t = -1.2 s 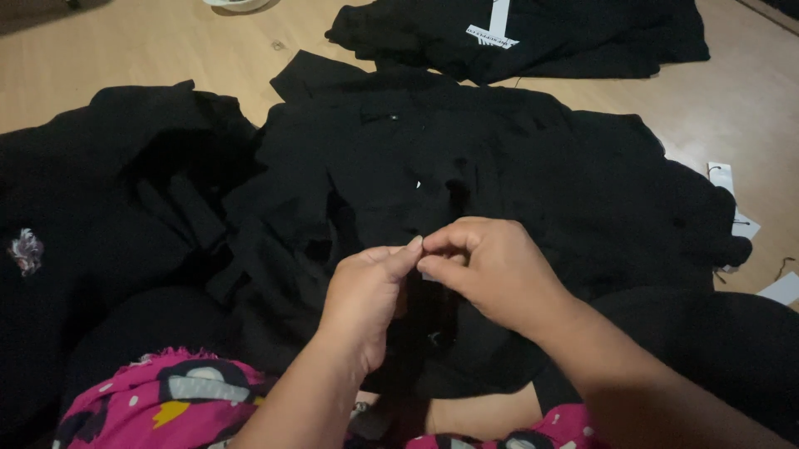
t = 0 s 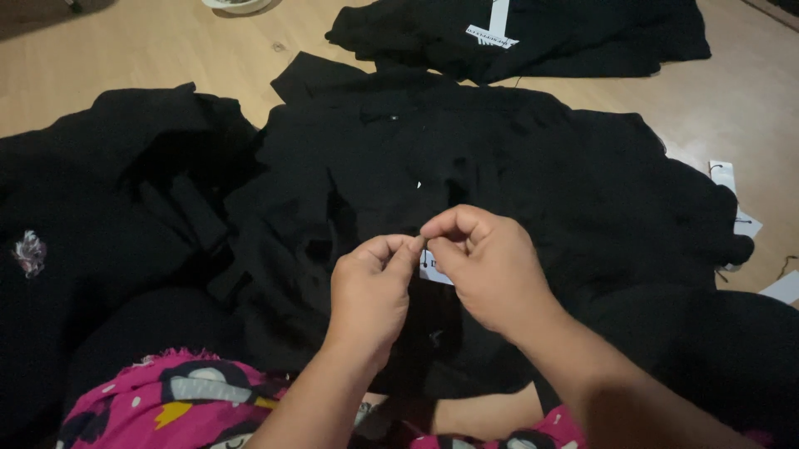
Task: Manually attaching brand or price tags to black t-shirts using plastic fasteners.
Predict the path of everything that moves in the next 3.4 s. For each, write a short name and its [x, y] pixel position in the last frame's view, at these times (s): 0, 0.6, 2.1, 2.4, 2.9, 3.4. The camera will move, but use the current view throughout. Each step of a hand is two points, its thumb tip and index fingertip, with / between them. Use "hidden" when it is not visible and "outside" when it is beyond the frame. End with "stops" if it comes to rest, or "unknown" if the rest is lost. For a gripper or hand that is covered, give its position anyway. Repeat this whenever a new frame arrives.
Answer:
white paper tag with black string fastener: [436, 267] [438, 268] [436, 267] [425, 257] [454, 278] [455, 275]
left hand: [410, 244]/[427, 247] [408, 238]/[428, 239] [409, 234]/[423, 235] [416, 236]/[429, 236] [431, 245]/[432, 244] [430, 241]/[433, 241]
right hand: [437, 243]/[422, 235] [437, 238]/[420, 228] [426, 240]/[420, 230] [421, 242]/[421, 233] [425, 251]/[425, 241] [427, 249]/[424, 236]

